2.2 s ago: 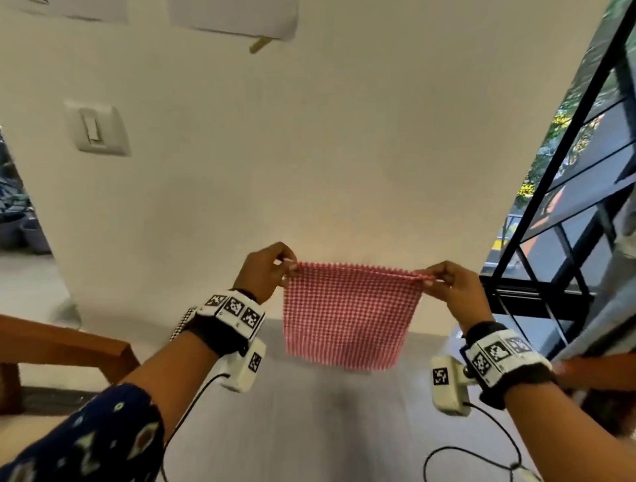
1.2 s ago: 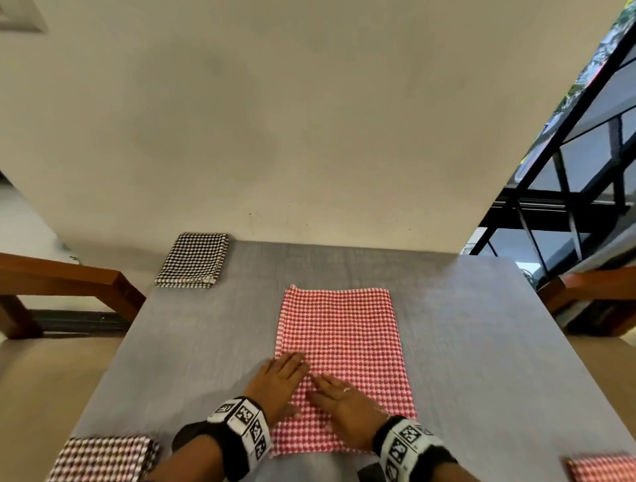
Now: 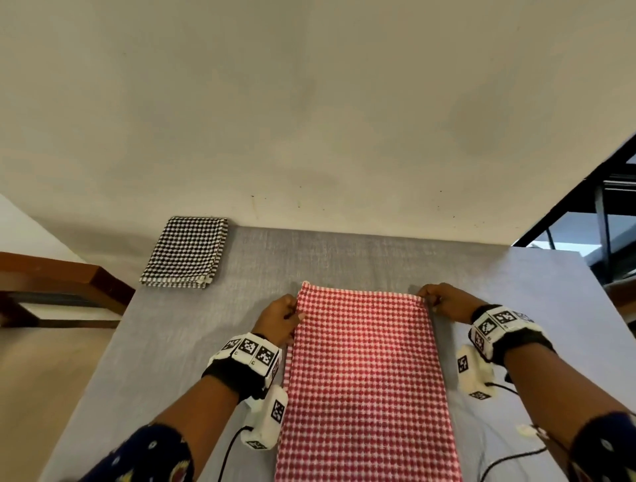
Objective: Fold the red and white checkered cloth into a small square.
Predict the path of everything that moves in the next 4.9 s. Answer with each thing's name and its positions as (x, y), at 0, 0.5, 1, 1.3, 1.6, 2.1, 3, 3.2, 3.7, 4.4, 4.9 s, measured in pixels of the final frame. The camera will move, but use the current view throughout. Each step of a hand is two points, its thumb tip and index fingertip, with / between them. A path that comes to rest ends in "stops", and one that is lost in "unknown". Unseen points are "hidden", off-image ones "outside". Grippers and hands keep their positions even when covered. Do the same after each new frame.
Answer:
red and white checkered cloth: (366, 378) (364, 383) (362, 387) (362, 392) (360, 394) (358, 396) (359, 387) (359, 383) (360, 381) (362, 445) (362, 446)
left hand: (302, 311)/(303, 312) (302, 331)/(297, 308) (297, 345)/(300, 338) (299, 355)/(301, 339) (290, 357)/(303, 348) (307, 365)/(307, 330) (308, 298)/(311, 289) (304, 293)/(306, 284) (302, 295)/(306, 286) (282, 430)/(285, 432) outside
right hand: (433, 307)/(417, 306) (415, 309)/(420, 303) (413, 310)/(418, 295) (451, 358)/(443, 373) (428, 370)/(434, 386) (342, 389)/(335, 345) (419, 309)/(411, 292) (417, 306)/(411, 296) (419, 302)/(418, 289) (458, 451)/(453, 456) outside

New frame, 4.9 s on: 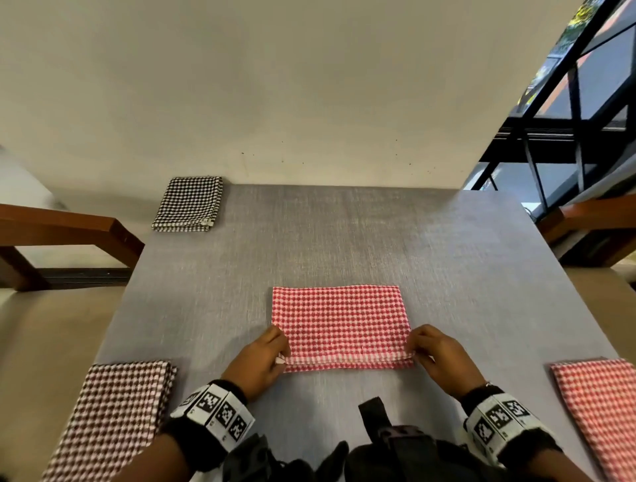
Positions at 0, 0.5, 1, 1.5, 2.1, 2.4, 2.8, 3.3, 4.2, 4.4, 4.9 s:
red and white checkered cloth: (341, 327) (341, 332) (339, 328) (340, 330) (341, 330) (317, 330) (308, 323) (302, 328) (307, 330) (305, 329) (298, 282)
left hand: (288, 360)/(288, 354) (296, 372)/(287, 373) (315, 361)/(312, 298) (323, 347)/(341, 323) (340, 356)/(342, 305) (295, 336)/(291, 293) (281, 329)/(282, 306) (281, 337)/(276, 320) (290, 346)/(284, 336) (306, 349)/(295, 315) (287, 263)/(307, 272)
right hand: (415, 356)/(407, 354) (419, 369)/(409, 370) (339, 344)/(348, 294) (396, 368)/(393, 345) (400, 323)/(392, 316) (339, 303)/(340, 278) (281, 321)/(286, 286) (297, 321)/(289, 302) (327, 335)/(332, 306) (322, 333)/(337, 321) (281, 308)/(278, 281)

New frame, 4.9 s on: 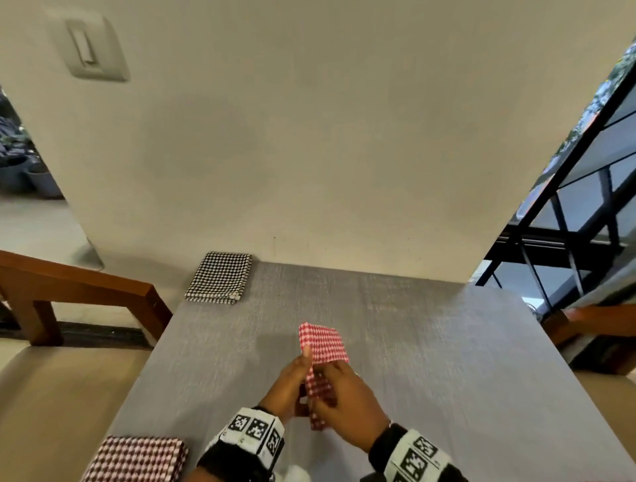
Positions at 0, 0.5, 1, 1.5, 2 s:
red and white checkered cloth: (323, 366) (416, 364) (534, 348) (525, 312) (507, 309)
left hand: (315, 346)/(329, 356) (396, 349)/(404, 348) (520, 358)/(500, 335) (509, 319)/(492, 295) (498, 334)/(499, 322)
right hand: (307, 391)/(304, 363) (447, 370)/(432, 377) (566, 351)/(561, 355) (547, 319)/(545, 319) (529, 328)/(526, 320)

